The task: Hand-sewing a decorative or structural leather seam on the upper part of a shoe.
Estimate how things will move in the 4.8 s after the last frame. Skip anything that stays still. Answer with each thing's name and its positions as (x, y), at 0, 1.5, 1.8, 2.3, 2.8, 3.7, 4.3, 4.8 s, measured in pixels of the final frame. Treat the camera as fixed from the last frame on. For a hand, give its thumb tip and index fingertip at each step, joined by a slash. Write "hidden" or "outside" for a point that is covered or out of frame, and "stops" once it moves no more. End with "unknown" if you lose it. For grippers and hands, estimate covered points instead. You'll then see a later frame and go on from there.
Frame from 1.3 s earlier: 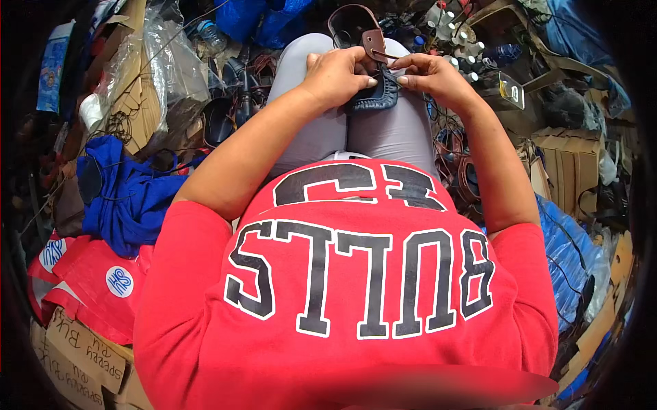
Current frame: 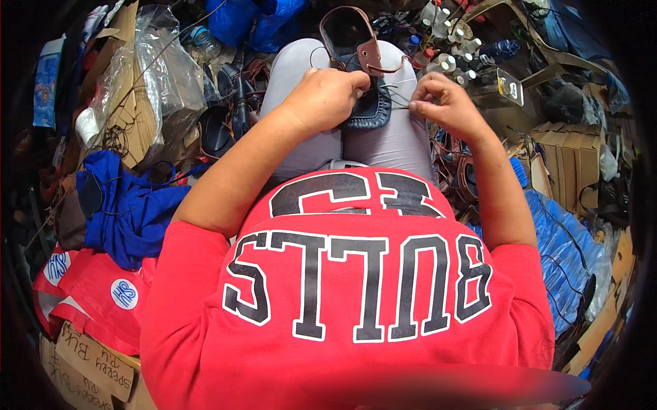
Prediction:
black sewing thread: (398, 98) (396, 83) (303, 79) (310, 86) (398, 90) (311, 88) (303, 85) (300, 83)
left hand: (358, 90)/(362, 88) (332, 111)/(327, 110) (148, 110)/(143, 111) (294, 74)/(296, 45) (366, 82)/(373, 65) (368, 68)/(370, 62) (363, 78)/(361, 66) (168, 81)/(161, 80)
right hand: (411, 107)/(416, 104) (419, 99)/(423, 103) (495, 118)/(490, 112) (452, 107)/(441, 98) (405, 82)/(399, 77) (401, 85)/(397, 80) (379, 101)/(395, 84) (497, 100)/(502, 101)

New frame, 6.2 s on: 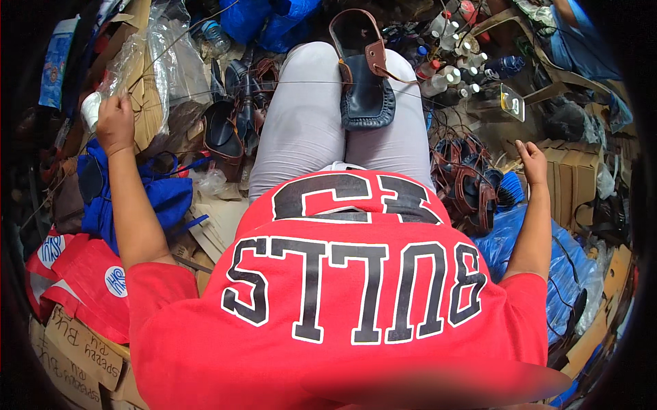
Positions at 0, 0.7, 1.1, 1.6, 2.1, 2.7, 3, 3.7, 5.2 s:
black sewing thread: (310, 82) (404, 93) (404, 93) (399, 94) (403, 102) hidden hidden (329, 104) hidden
left hand: (125, 95)/(119, 105) (379, 90)/(378, 65) (380, 90)/(385, 79) (377, 88)/(384, 79) (379, 87)/(385, 77) (370, 92)/(381, 88) (364, 94)/(375, 90) (309, 119)/(311, 106) (377, 85)/(377, 66)
right hand: (513, 133)/(516, 145) (462, 117)/(450, 109) (423, 94)/(412, 87) (408, 92)/(397, 84) (403, 97)/(394, 88) (408, 102)/(390, 91) (399, 93)/(394, 95) (533, 92)/(520, 77) (397, 112)/(407, 111)

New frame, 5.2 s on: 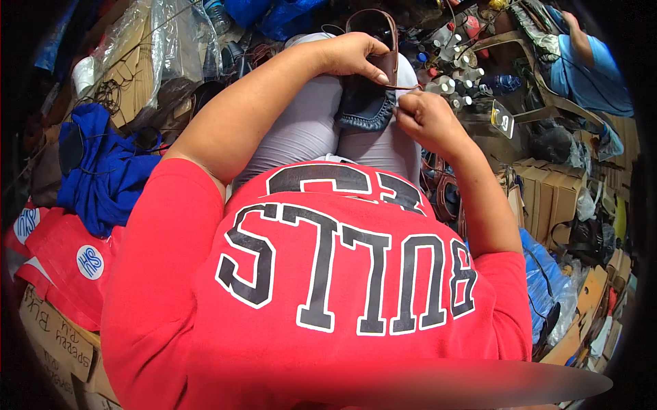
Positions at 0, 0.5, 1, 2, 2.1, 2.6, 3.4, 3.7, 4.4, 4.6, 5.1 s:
black sewing thread: hidden (403, 112) (400, 114) hidden hidden hidden hidden hidden (329, 59) (326, 58) (321, 55)
left hand: (382, 85)/(384, 66) (365, 90)/(382, 70) (382, 85)/(383, 75) (380, 85)/(388, 77) (380, 85)/(389, 78) (384, 86)/(389, 81) (389, 85)/(397, 80) (383, 87)/(393, 80) (319, 73)/(335, 67) (331, 90)/(341, 83) (310, 79)/(317, 73)
right hand: (399, 114)/(408, 115) (412, 118)/(406, 105) (411, 107)/(403, 95) (405, 101)/(400, 91) (407, 101)/(400, 91) (409, 107)/(403, 96) (410, 102)/(403, 94) (408, 101)/(402, 93) (399, 113)/(391, 96) stops

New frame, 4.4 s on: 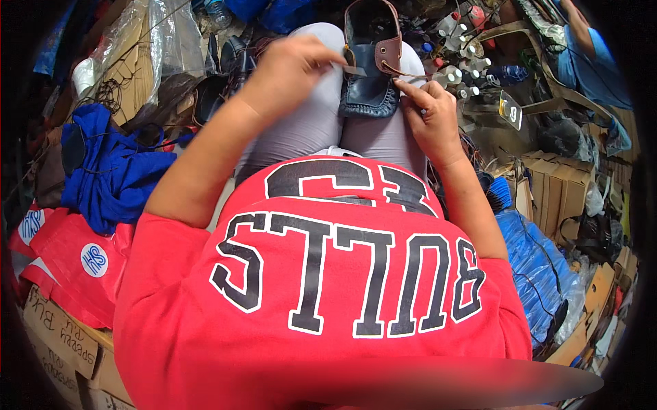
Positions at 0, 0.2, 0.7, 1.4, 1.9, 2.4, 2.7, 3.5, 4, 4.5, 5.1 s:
black sewing thread: (331, 49) (328, 48) (323, 45) (332, 44) (290, 48) (291, 47) (291, 49) (290, 45) (305, 42) (304, 40) (316, 54)
left hand: (321, 63)/(337, 57) (334, 80)/(344, 73) (313, 70)/(319, 64) (347, 79)/(357, 77) (356, 73)/(364, 69) (362, 72)/(370, 69) (366, 79)/(375, 72) (375, 82)/(379, 71) (369, 80)/(372, 72) (370, 79)/(372, 75) (277, 62)/(284, 60)
right hand: (405, 103)/(396, 86) (406, 103)/(397, 86) (410, 105)/(399, 86) (416, 97)/(399, 83) (420, 91)/(400, 80) (416, 90)/(398, 77) (410, 92)/(398, 77) (394, 88)/(398, 86) (414, 102)/(417, 97) (423, 77)/(426, 71) (454, 99)/(454, 98)

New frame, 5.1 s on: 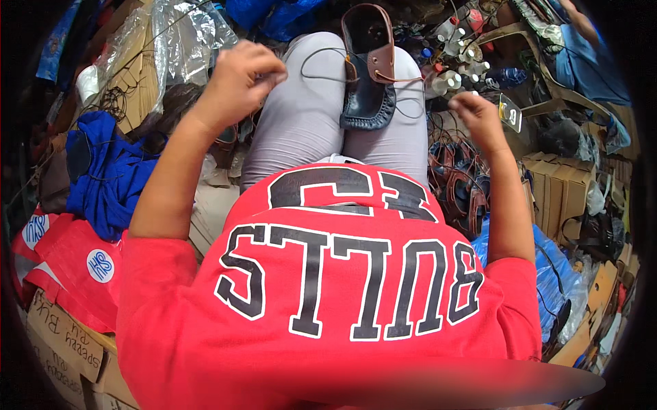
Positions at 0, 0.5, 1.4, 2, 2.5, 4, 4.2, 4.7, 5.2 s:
black sewing thread: (316, 64) (401, 82) (408, 92) hidden hidden (323, 96) (326, 60) (309, 65) (410, 98)
left hand: (278, 72)/(284, 70) (343, 108)/(337, 104) (378, 83)/(382, 65) (379, 85)/(384, 78) (370, 86)/(379, 78) (296, 107)/(291, 103) (304, 26)/(306, 40) (249, 9)/(244, 36) (358, 46)/(354, 33)
right hand: (452, 103)/(453, 103) (412, 110)/(415, 116) (413, 87)/(408, 81) (409, 100)/(402, 89) (403, 93)/(393, 92) (522, 110)/(504, 87) (464, 106)/(454, 93) (434, 121)/(446, 130) (481, 115)/(476, 110)

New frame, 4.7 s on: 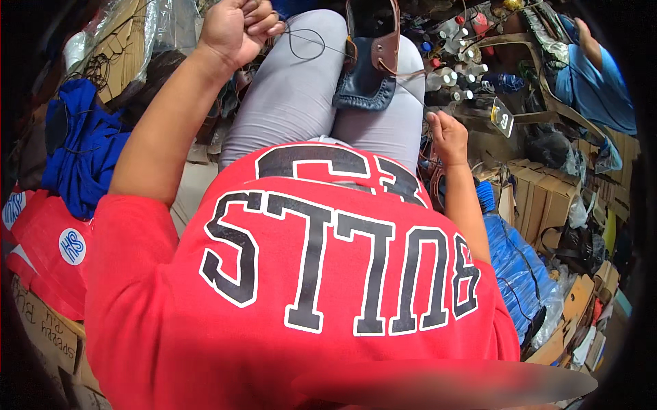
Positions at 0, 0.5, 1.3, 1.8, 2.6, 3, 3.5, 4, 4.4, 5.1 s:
black sewing thread: (306, 43) (407, 88) (313, 19) (409, 98) (403, 99) (412, 97) (413, 98) hidden hidden (397, 84)
left hand: outside/(243, 6) (360, 29)/(357, 17) (382, 78)/(380, 65) (380, 81)/(378, 62) (357, 68)/(373, 49) (398, 74)/(405, 69) (395, 73)/(405, 71) (395, 74)/(406, 72) (382, 70)/(392, 63) (339, 70)/(348, 67)
right hand: (427, 114)/(438, 125) (475, 115)/(470, 109) (399, 107)/(411, 109) (438, 118)/(433, 109) (422, 94)/(408, 80) (438, 92)/(421, 77) (436, 87)/(419, 75) (425, 83)/(417, 76) (403, 83)/(401, 75) (413, 78)/(403, 41)

